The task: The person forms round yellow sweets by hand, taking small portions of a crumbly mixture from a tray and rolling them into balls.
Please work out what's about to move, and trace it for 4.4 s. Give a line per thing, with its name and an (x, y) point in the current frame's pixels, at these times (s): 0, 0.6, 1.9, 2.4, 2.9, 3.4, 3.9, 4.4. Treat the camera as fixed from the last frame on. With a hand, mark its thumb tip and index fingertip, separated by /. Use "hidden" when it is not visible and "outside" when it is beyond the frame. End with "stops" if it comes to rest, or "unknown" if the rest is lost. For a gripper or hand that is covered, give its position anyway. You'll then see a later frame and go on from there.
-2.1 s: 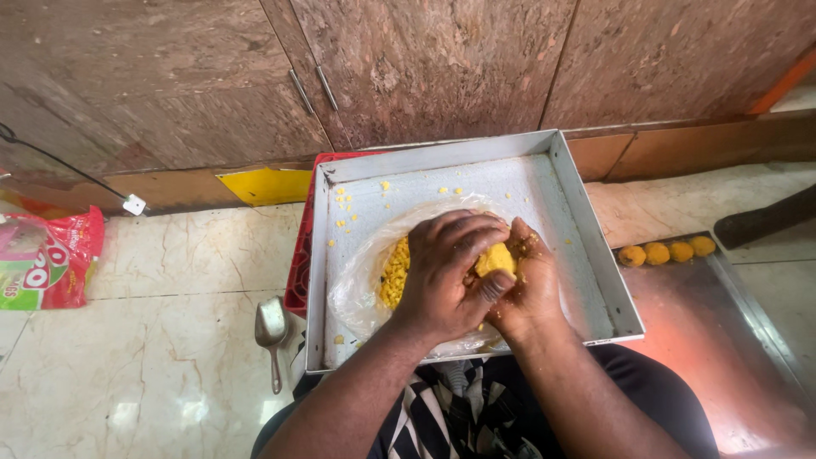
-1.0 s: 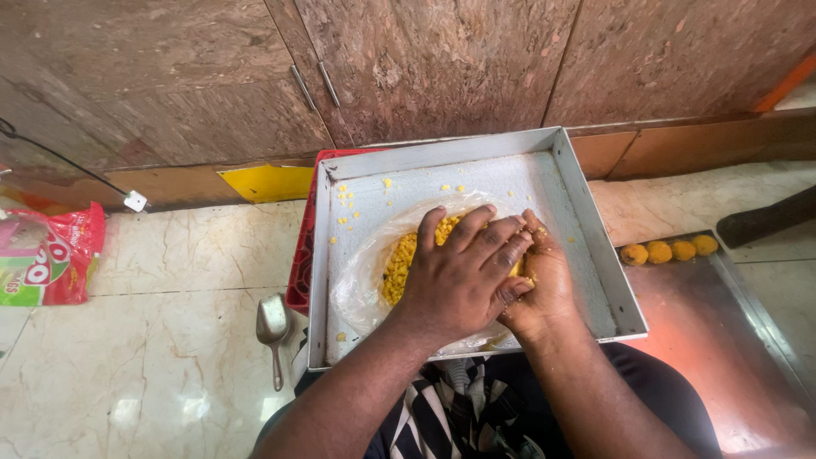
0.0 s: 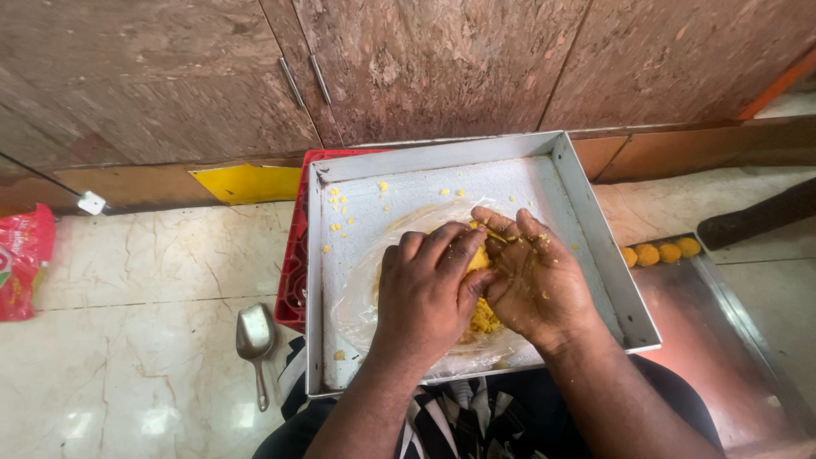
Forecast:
round yellow sweet ball: (476, 259) (427, 246) (425, 234) (425, 244) (490, 253) (493, 250) (497, 248) hidden
left hand: (489, 282)/(479, 238) (415, 238)/(418, 219) (428, 238)/(420, 212) (429, 249)/(419, 221) (486, 288)/(498, 245) (506, 279)/(510, 265) (509, 284)/(510, 237) (503, 291)/(504, 269)
right hand: (527, 209)/(476, 215) (506, 224)/(469, 226) (450, 307)/(444, 279) (486, 226)/(469, 221) (508, 212)/(473, 218) (518, 218)/(485, 227) (537, 221)/(501, 225) (533, 226)/(485, 243)

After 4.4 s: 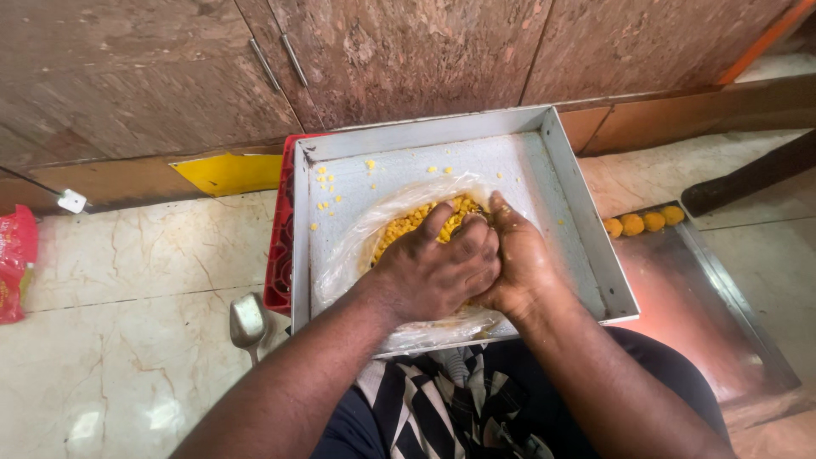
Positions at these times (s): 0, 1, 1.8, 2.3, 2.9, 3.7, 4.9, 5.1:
left hand: (484, 271)/(484, 248) (498, 257)/(497, 242) (503, 230)/(492, 196) (510, 268)/(499, 260) (512, 252)/(506, 208) (521, 248)/(512, 217) (514, 254)/(507, 226) (508, 260)/(499, 249)
right hand: (512, 204)/(465, 224) (529, 199)/(475, 213) (515, 187)/(471, 187) (511, 190)/(469, 199) (521, 196)/(480, 198) (523, 190)/(480, 196) (530, 188)/(469, 199) (512, 187)/(471, 199)

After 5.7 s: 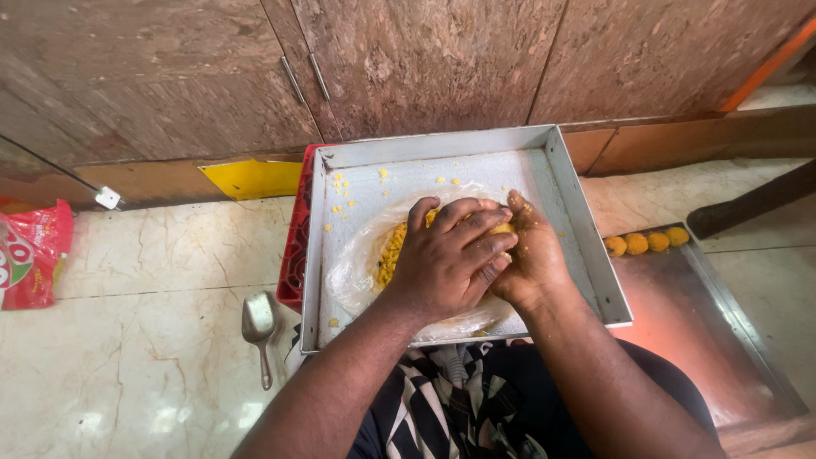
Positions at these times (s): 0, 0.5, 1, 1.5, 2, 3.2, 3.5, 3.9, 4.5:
round yellow sweet ball: (501, 233) (502, 239) (494, 253) (497, 232) (497, 248) (490, 248) (485, 249) (478, 260) hidden
left hand: (508, 264)/(510, 243) (484, 263)/(497, 243) (473, 288)/(476, 248) (444, 253)/(438, 233) (448, 255)/(441, 239) (451, 262)/(441, 247) (467, 275)/(447, 257) (463, 273)/(438, 271) (506, 274)/(489, 271)
right hand: (515, 197)/(485, 207) (512, 198)/(496, 218) (499, 191)/(498, 228) (513, 194)/(490, 201) (507, 198)/(498, 227) (500, 204)/(492, 224) (496, 204)/(485, 227) (493, 202)/(483, 236) (525, 208)/(478, 229)

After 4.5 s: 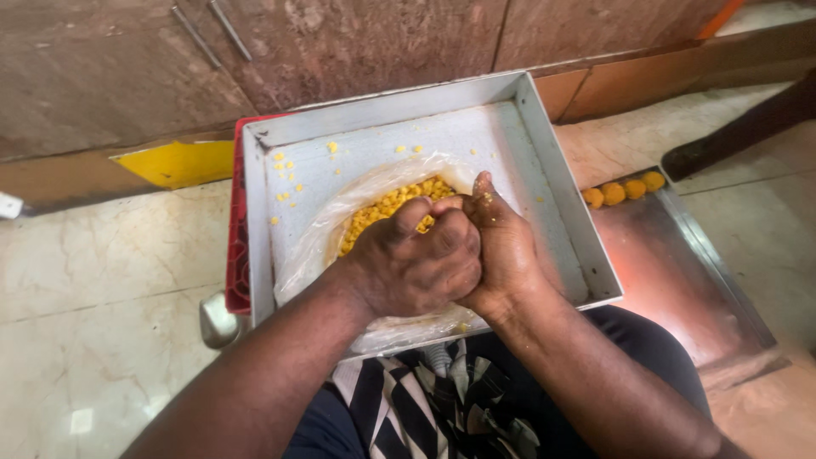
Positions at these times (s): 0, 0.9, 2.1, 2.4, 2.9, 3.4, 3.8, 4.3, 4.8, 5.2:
round yellow sweet ball: hidden hidden hidden (470, 207) (473, 216) (476, 226) (472, 227) (467, 228) (449, 236) (436, 241)
left hand: (476, 259)/(457, 257) (479, 253)/(463, 237) (471, 233)/(472, 219) (488, 232)/(479, 204) (482, 250)/(472, 242) (503, 233)/(488, 198) (488, 254)/(471, 254) (494, 245)/(479, 204) (484, 245)/(475, 234) (348, 231)/(375, 197)
right hand: (491, 176)/(439, 208) (494, 178)/(428, 191) (492, 172)/(436, 194) (503, 154)/(446, 160) (508, 165)/(434, 181) (499, 168)/(454, 177) (501, 169)/(427, 192) (498, 170)/(445, 186) (504, 170)/(437, 183) (463, 174)/(418, 206)

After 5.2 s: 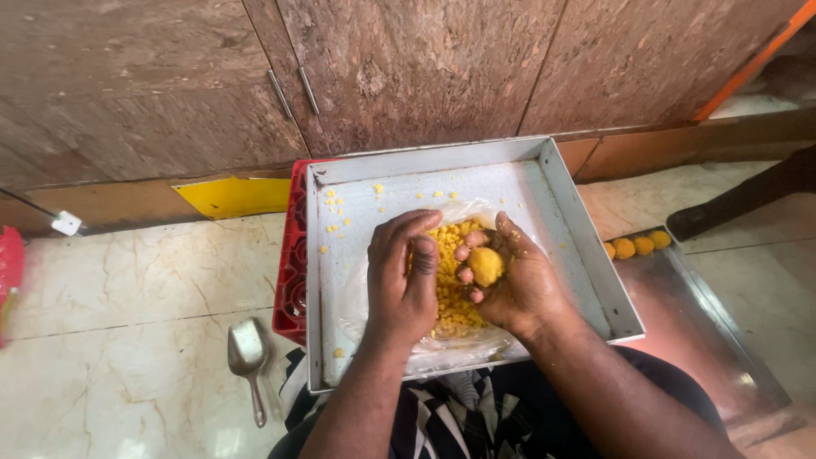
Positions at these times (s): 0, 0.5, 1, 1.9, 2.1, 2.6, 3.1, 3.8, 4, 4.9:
round yellow sweet ball: (485, 265) (479, 243) (501, 259) (493, 248) (480, 235) (499, 240) (487, 265) hidden hidden hidden
left hand: (427, 246)/(443, 222) (445, 258)/(439, 238) (497, 287)/(479, 255) (439, 261)/(437, 255) (442, 259)/(439, 254) (458, 271)/(450, 261) (467, 278)/(480, 241) (517, 279)/(499, 255) (525, 290)/(508, 287) (519, 279)/(512, 260)
right hand: (511, 210)/(471, 234) (499, 212)/(479, 218) (508, 233)/(494, 231) (468, 220)/(477, 245) (496, 227)/(482, 214) (495, 214)/(481, 214) (497, 206)/(456, 227) (531, 218)/(475, 227) (528, 215)/(478, 225) (542, 211)/(481, 218)

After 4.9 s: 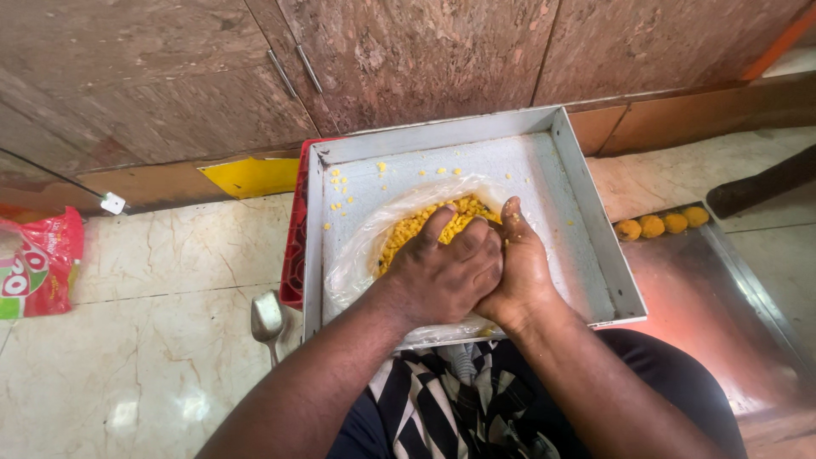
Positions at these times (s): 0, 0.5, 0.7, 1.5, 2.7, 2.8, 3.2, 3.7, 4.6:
round yellow sweet ball: hidden (486, 236) (487, 235) (488, 232) (482, 249) (483, 249) (483, 261) (481, 240) (486, 230)
left hand: (495, 268)/(491, 248) (442, 217)/(457, 197) (501, 271)/(494, 230) (443, 215)/(444, 197) (461, 252)/(453, 227) (489, 261)/(471, 221) (500, 267)/(490, 243) (498, 232)/(495, 212) (503, 240)/(499, 208)
right hand: (522, 197)/(461, 205) (498, 196)/(459, 202) (509, 205)/(467, 212) (508, 190)/(480, 206) (492, 196)/(474, 223) (505, 197)/(462, 210) (518, 187)/(461, 198) (517, 195)/(456, 200) (511, 194)/(473, 191)

